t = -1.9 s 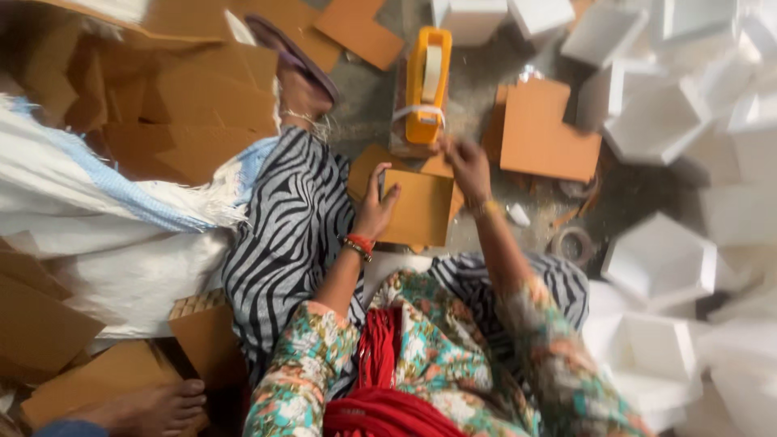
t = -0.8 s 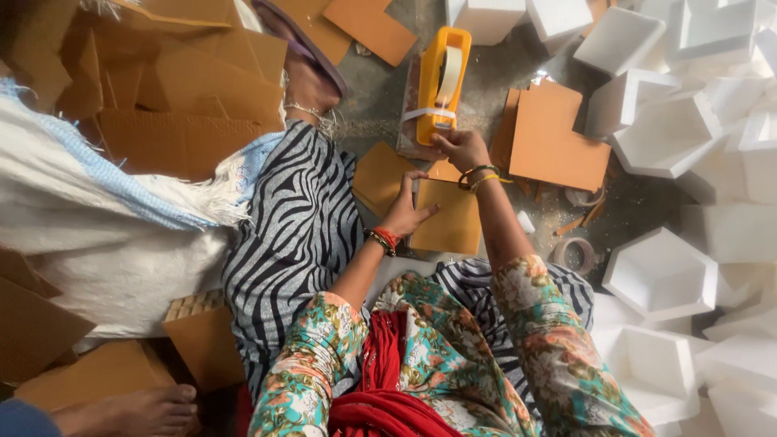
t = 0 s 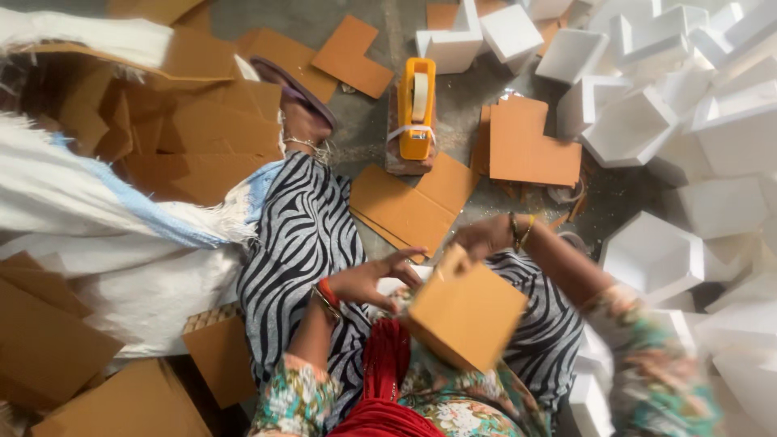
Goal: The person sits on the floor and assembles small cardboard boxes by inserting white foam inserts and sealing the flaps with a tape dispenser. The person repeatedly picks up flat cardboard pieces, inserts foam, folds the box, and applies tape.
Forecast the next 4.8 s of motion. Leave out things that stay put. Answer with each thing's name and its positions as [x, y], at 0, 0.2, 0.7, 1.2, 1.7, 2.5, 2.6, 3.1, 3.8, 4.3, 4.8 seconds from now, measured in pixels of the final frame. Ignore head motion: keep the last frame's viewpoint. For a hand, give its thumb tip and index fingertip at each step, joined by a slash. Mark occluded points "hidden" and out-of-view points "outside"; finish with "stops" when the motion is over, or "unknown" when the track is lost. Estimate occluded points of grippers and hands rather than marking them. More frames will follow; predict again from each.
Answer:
cardboard-covered foam corner: [466, 311] [486, 128] hidden hidden hidden hidden hidden hidden hidden hidden hidden
white foam corner insert: [629, 126] [629, 126] [629, 126] [644, 112] [422, 199] [425, 201] [422, 200] [420, 204] [415, 208] [418, 185] [424, 189]
tan L-shaped cardboard piece: [413, 204] [413, 204] [413, 204] [413, 204] [382, 186] [383, 185] [396, 175] [438, 165] stops
orange L-shaped cardboard piece: [529, 148] [529, 148] [529, 148] [529, 148] [529, 148] [529, 148] [529, 148] [517, 126] [452, 163] [429, 210] [420, 210]
left hand: [403, 296]/[422, 245] [388, 239]/[384, 217] [396, 250]/[397, 232] [385, 212]/[385, 207] [372, 206]/[354, 174] [378, 184]/[362, 173] [405, 188]/[389, 172] [397, 202]/[404, 166] [401, 202]/[399, 173] [397, 196]/[402, 171] [414, 200]/[407, 165]
right hand: [447, 219]/[436, 208] [532, 68]/[528, 59] [606, 175]/[615, 166] [655, 137]/[667, 130] [459, 191]/[446, 171] [452, 198]/[436, 176] [451, 199]/[435, 176] [487, 176]/[507, 134] [468, 204]/[449, 180] [426, 238]/[407, 220] [410, 239]/[403, 228]

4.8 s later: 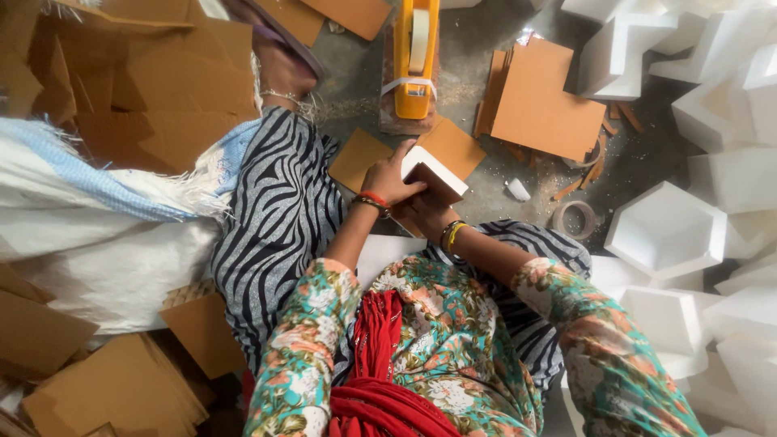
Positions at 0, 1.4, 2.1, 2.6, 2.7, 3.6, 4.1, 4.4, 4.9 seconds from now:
white foam corner insert: [431, 169] [418, 184] [392, 156] [408, 146] [410, 137] [412, 144] [397, 152] [387, 139] [406, 140]
tan L-shaped cardboard piece: [452, 147] [440, 147] [396, 143] hidden hidden hidden [386, 133] [359, 153] hidden
orange L-shaped cardboard piece: [425, 194] [408, 214] [396, 200] [390, 184] [392, 175] [399, 185] [396, 184] [397, 176] [394, 178]
left hand: [419, 182]/[411, 141] [384, 195]/[398, 152] [401, 168]/[379, 126] [404, 148]/[399, 135] [405, 140]/[401, 127] [385, 147]/[406, 129] [364, 167]/[374, 150] [352, 150]/[352, 132] [400, 145]/[404, 123]
right hand: [414, 219]/[406, 207] [481, 133]/[478, 138] [408, 144]/[415, 150] [433, 80]/[441, 99] [437, 120]/[437, 136] [421, 120]/[423, 121] [429, 153]/[427, 141] [423, 149]/[427, 126] [442, 77]/[436, 80]

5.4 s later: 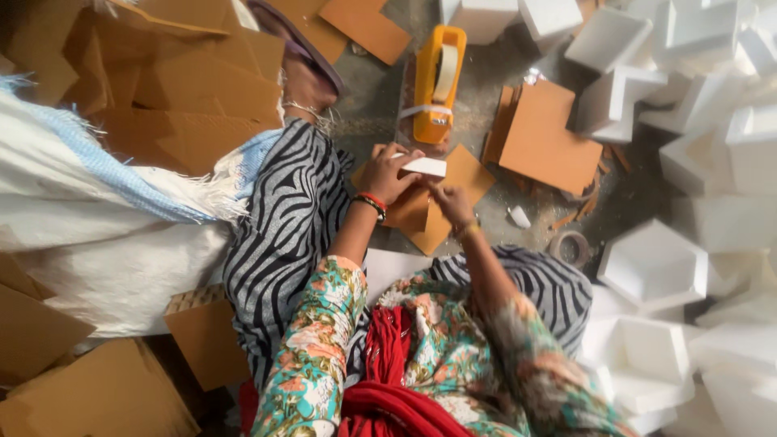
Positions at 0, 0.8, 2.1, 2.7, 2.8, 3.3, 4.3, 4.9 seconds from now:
white foam corner insert: [424, 166] [429, 202] [420, 164] [420, 162] [419, 155] [428, 163] [394, 178] [413, 179]
tan L-shaped cardboard piece: hidden [416, 181] hidden hidden hidden hidden [425, 204] [431, 207]
orange L-shaped cardboard piece: [409, 206] [415, 224] [410, 202] [413, 202] [414, 194] [420, 200] hidden hidden
left hand: [415, 176]/[421, 153] [402, 202]/[431, 189] [413, 168]/[412, 153] [415, 171]/[416, 150] [412, 172]/[415, 149] [416, 176]/[428, 156] [410, 179]/[401, 157] [422, 178]/[418, 163]
right hand: [429, 184]/[433, 198] [436, 181]/[430, 177] [436, 169]/[442, 184] [427, 143]/[421, 145] [428, 134]/[421, 140] [434, 149]/[436, 155] [459, 126]/[456, 122] [432, 183]/[451, 166]

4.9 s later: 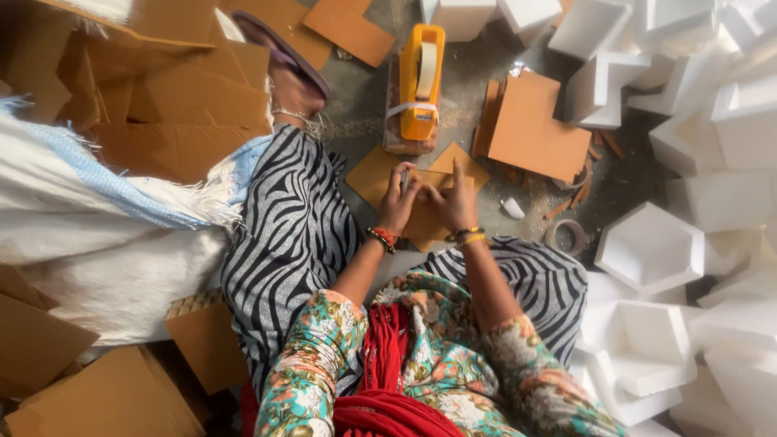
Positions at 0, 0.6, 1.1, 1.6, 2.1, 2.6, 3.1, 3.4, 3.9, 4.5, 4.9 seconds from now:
white foam corner insert: [406, 183] [408, 177] [421, 248] hidden hidden hidden hidden hidden hidden hidden hidden
tan L-shaped cardboard piece: [425, 211] [437, 206] [447, 279] hidden hidden hidden hidden hidden hidden hidden hidden
white foam corner insert: [602, 90] [602, 90] [602, 90] [602, 90] [621, 92] [607, 84] [565, 103] [434, 196] [428, 210] [447, 208] [453, 206]
tan L-shaped cardboard piece: [374, 178] [374, 178] [374, 178] [374, 178] [374, 178] [374, 178] [374, 178] [374, 178] [374, 178] [398, 211] [401, 202]
left hand: [415, 182]/[410, 168] [428, 196]/[418, 165] [425, 312]/[432, 257] [407, 242]/[408, 230] [418, 239]/[419, 229] [416, 237]/[417, 228] [414, 245]/[416, 237] [392, 234]/[395, 226] [370, 192]/[370, 179] [381, 201]/[360, 168] [381, 183]/[376, 169]
right hand: [425, 187]/[443, 169] [431, 129]/[430, 138] [438, 228]/[429, 226] [600, 37]/[606, 29] [591, 122]/[606, 105] [577, 122]/[591, 94] [518, 158]/[558, 128] [429, 233]/[421, 209] [451, 196]/[448, 173] [469, 183]/[437, 173] [476, 199]/[488, 165]

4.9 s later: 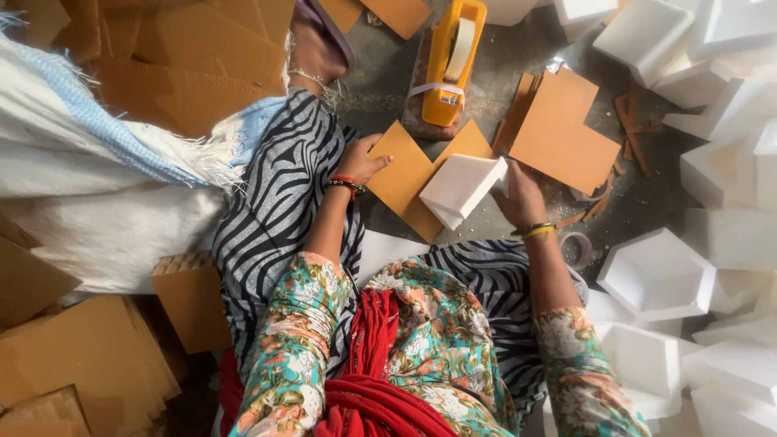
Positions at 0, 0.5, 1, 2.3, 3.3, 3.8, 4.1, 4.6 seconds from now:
white foam corner insert: [463, 189] [421, 198] [432, 198] [434, 167] [441, 176] [424, 195] [424, 203] [399, 170]
tan L-shaped cardboard piece: [409, 180] [425, 149] [473, 145] [456, 153] [485, 156] [483, 168] [476, 165] [413, 155]
orange L-shaped cardboard piece: [560, 135] [560, 135] [561, 118] [452, 206] [442, 202] [433, 226] [430, 228] [411, 205]
left hand: [391, 158]/[387, 142] [402, 152]/[396, 143] [407, 191]/[422, 149] [406, 179]/[409, 154] [429, 194]/[421, 150] [391, 202]/[401, 164] [390, 207]/[404, 171] [397, 190]/[382, 140]
right hand: [487, 184]/[505, 150] [447, 196]/[461, 169] [495, 171]/[529, 126] [444, 234]/[419, 215] [412, 220]/[405, 206] [514, 153]/[508, 147] [506, 150]/[491, 160] [424, 162]/[422, 171]

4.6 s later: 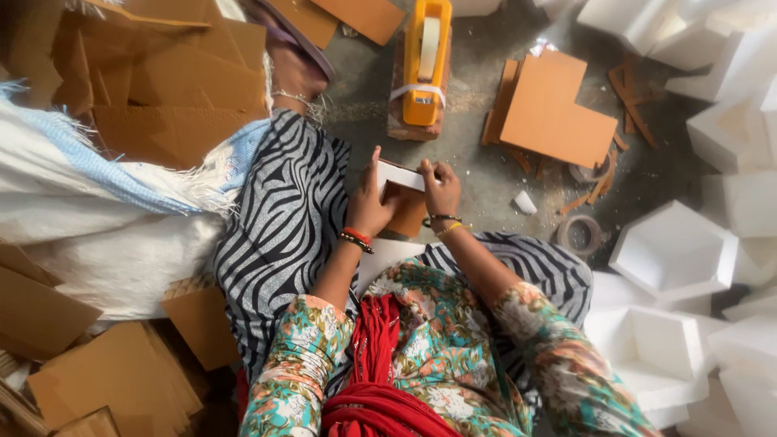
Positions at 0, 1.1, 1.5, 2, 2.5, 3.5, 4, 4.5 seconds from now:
white foam corner insert: [399, 177] [414, 151] [422, 156] [400, 156] [408, 161] [420, 155] [430, 169] [374, 150]
tan L-shaped cardboard piece: [401, 165] hidden hidden [382, 145] hidden hidden hidden [410, 145]
orange L-shaped cardboard piece: [406, 212] [408, 194] [416, 196] [401, 191] [395, 202] [411, 198] [415, 202] [388, 186]
left hand: [398, 197]/[378, 150] [404, 163]/[407, 141] [398, 165]/[412, 142] [367, 184]/[369, 166] [398, 168]/[398, 145] [404, 166]/[420, 143] [410, 168]/[426, 163] [367, 173]/[351, 154]
right hand: [425, 166]/[424, 175] [436, 173]/[449, 171] [439, 134]/[440, 135] [433, 176]/[433, 165] [415, 177]/[422, 154] [435, 171]/[448, 162] [440, 155]/[439, 151] [426, 171]/[429, 153]

